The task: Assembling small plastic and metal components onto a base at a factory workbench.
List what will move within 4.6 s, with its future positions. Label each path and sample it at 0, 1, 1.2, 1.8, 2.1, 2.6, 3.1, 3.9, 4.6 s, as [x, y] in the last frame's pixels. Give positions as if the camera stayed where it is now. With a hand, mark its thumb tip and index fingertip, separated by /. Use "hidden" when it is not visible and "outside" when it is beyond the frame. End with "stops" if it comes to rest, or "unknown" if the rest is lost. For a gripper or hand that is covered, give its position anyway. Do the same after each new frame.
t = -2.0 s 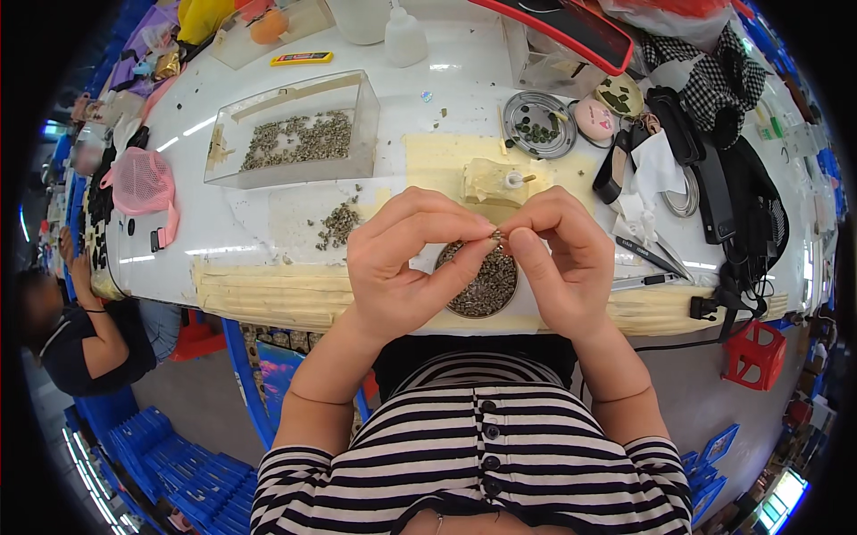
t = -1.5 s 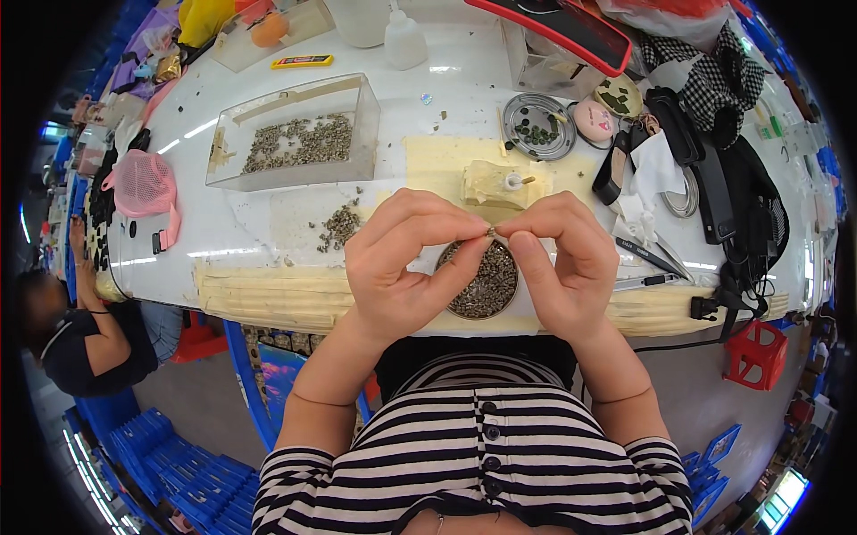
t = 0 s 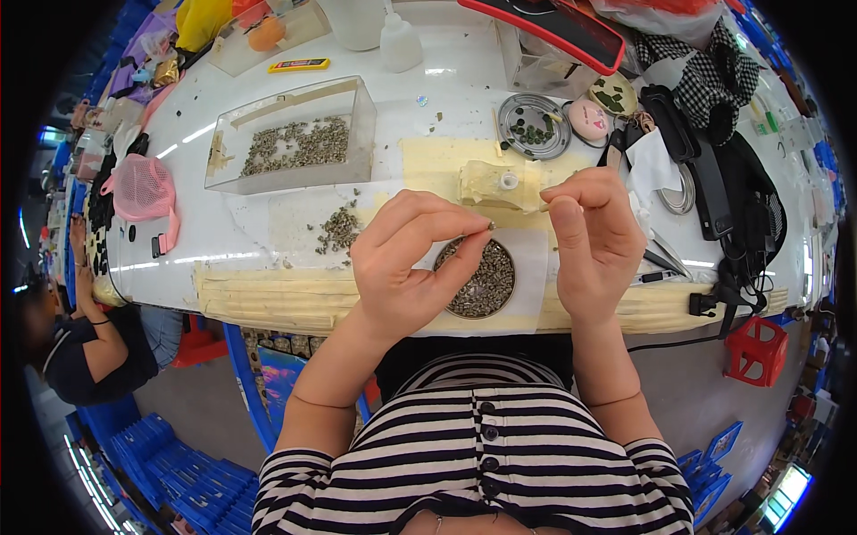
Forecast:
small metal component: [490, 226] [489, 223] [486, 223] [493, 236] [499, 247] [489, 223] [496, 236] [496, 236] [483, 235]
left hand: [473, 234]/[476, 222] [469, 233]/[471, 220] [467, 232]/[471, 220] [480, 245]/[484, 232] [484, 255]/[489, 239] [472, 229]/[478, 217] [481, 247]/[483, 233] [485, 248]/[490, 232] [469, 242]/[476, 225]
right hand: [541, 202]/[548, 198] [551, 183]/[562, 185] [526, 180]/[537, 174] [495, 238]/[493, 235] [501, 247]/[499, 243] [495, 230]/[504, 221] [502, 236]/[498, 235] [502, 233]/[503, 235] [493, 232]/[497, 232]

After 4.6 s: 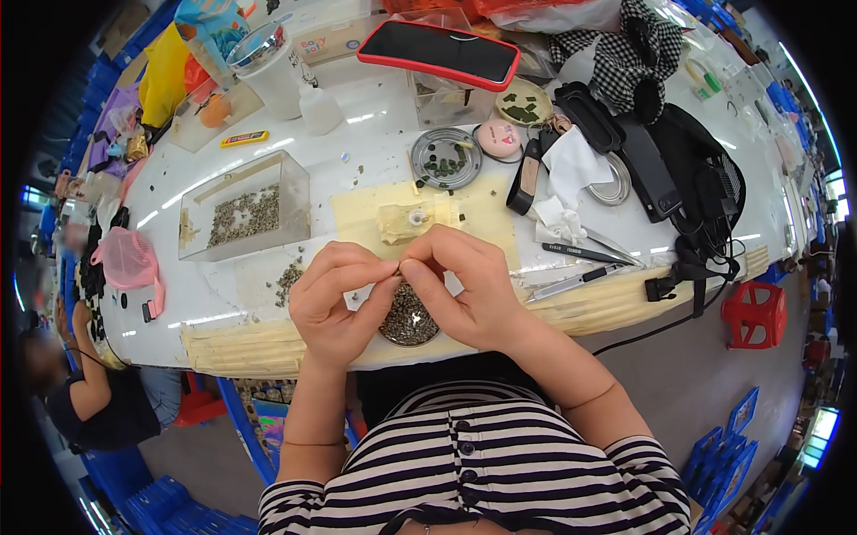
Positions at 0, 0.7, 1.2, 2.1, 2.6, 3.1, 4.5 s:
small metal component: [399, 272] [396, 269] [372, 236] [361, 236] [361, 239] [351, 229] [405, 254]
left hand: [393, 279]/[390, 263] [390, 273]/[386, 260] [362, 246]/[364, 241] [353, 248]/[353, 243] [352, 249]/[349, 245] [345, 241]/[340, 236] [398, 265]/[393, 254]
right hand: [405, 267]/[409, 266] [405, 273]/[410, 267] [390, 287]/[407, 285] [447, 270]/[451, 254] [443, 278]/[448, 261] [431, 289]/[435, 269] [422, 264]/[414, 249]

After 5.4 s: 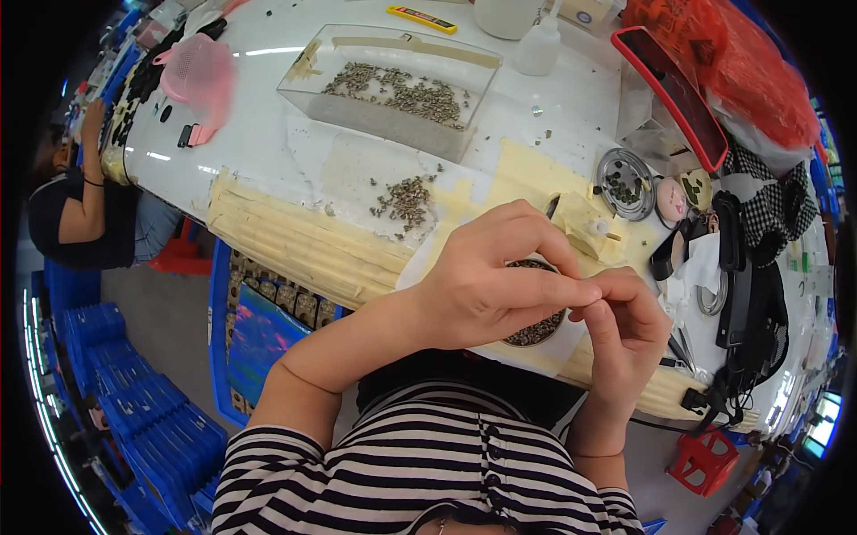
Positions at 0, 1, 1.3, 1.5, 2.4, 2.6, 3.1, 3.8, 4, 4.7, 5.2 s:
small metal component: hidden [572, 286] [569, 278] [570, 267] [569, 263] [569, 264] [570, 265] [569, 264] [570, 265] [566, 259] [569, 266]
left hand: [561, 302]/[596, 292] [549, 283]/[567, 274] [546, 279]/[564, 269] [547, 268]/[563, 265] [545, 262]/[559, 257] [546, 263]/[560, 257] [552, 266]/[564, 260] [548, 264]/[562, 258] [547, 264]/[562, 259] [545, 260]/[560, 255] [550, 267]/[563, 261]
right hand: [576, 302]/[583, 290] [573, 286]/[573, 284] [571, 283]/[571, 281] [625, 264]/[633, 260] [622, 268]/[629, 275] [619, 267]/[628, 277] [615, 264]/[625, 274] [616, 265]/[626, 275] [617, 266]/[627, 276] [615, 233]/[631, 235] [565, 276]/[580, 268]

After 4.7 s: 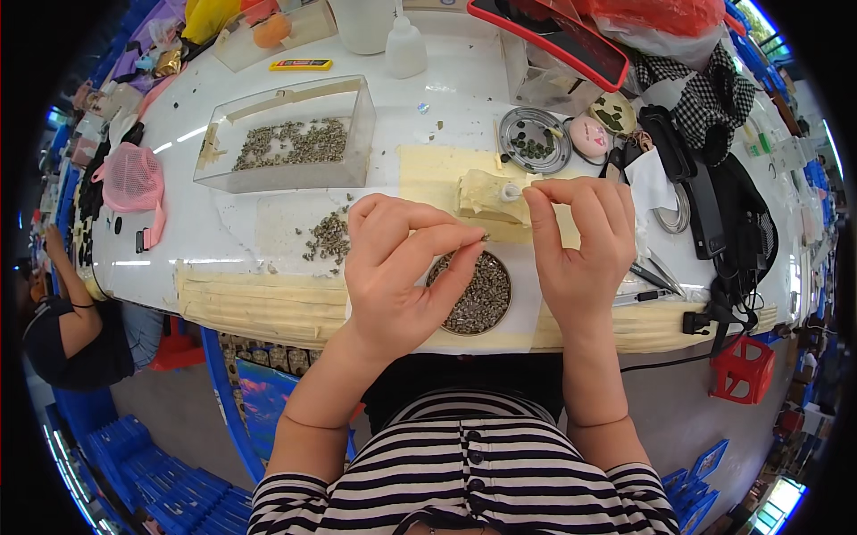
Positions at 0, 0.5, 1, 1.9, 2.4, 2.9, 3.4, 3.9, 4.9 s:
small metal component: [485, 237] [490, 243] [491, 247] [490, 248] [485, 255] [485, 249] stops
left hand: [469, 246]/[474, 235] [475, 250]/[477, 240] [473, 257]/[479, 243] [465, 254]/[477, 246] [469, 258]/[476, 245] [477, 266]/[483, 254] [470, 257]/[476, 243] stops
right hand: [532, 192]/[547, 188] [492, 253]/[501, 241] [490, 261]/[492, 243] [485, 265]/[492, 241] [487, 262]/[496, 244] [486, 270]/[495, 252] [486, 258]/[495, 239] stops

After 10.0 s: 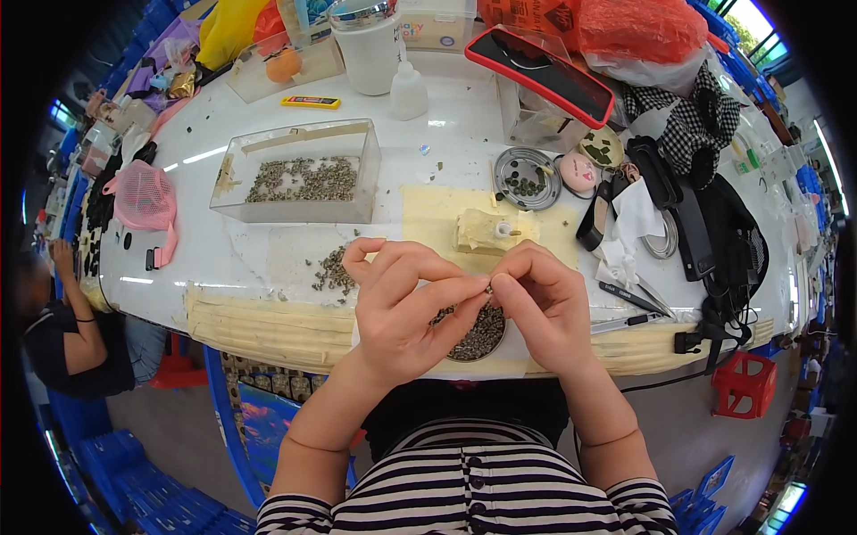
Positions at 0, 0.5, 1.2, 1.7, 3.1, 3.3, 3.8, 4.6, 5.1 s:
small metal component: [489, 286] [478, 277] [476, 276] [479, 271] [484, 278] [476, 281] [483, 290] [488, 293] [488, 300]
left hand: [473, 298]/[478, 288] [466, 284]/[468, 275] [464, 285]/[466, 279] [468, 279]/[467, 277] [475, 289]/[472, 284] [471, 288]/[469, 282] [471, 297]/[478, 289] [471, 301]/[479, 292] [471, 306]/[479, 297]
right hand: [492, 285]/[491, 290] [488, 287]/[488, 274] [539, 246]/[543, 223] [513, 84]/[533, 43] [476, 289]/[495, 278] [480, 284]/[496, 278] [486, 289]/[502, 287] [492, 292]/[500, 293] [492, 297]/[490, 298]

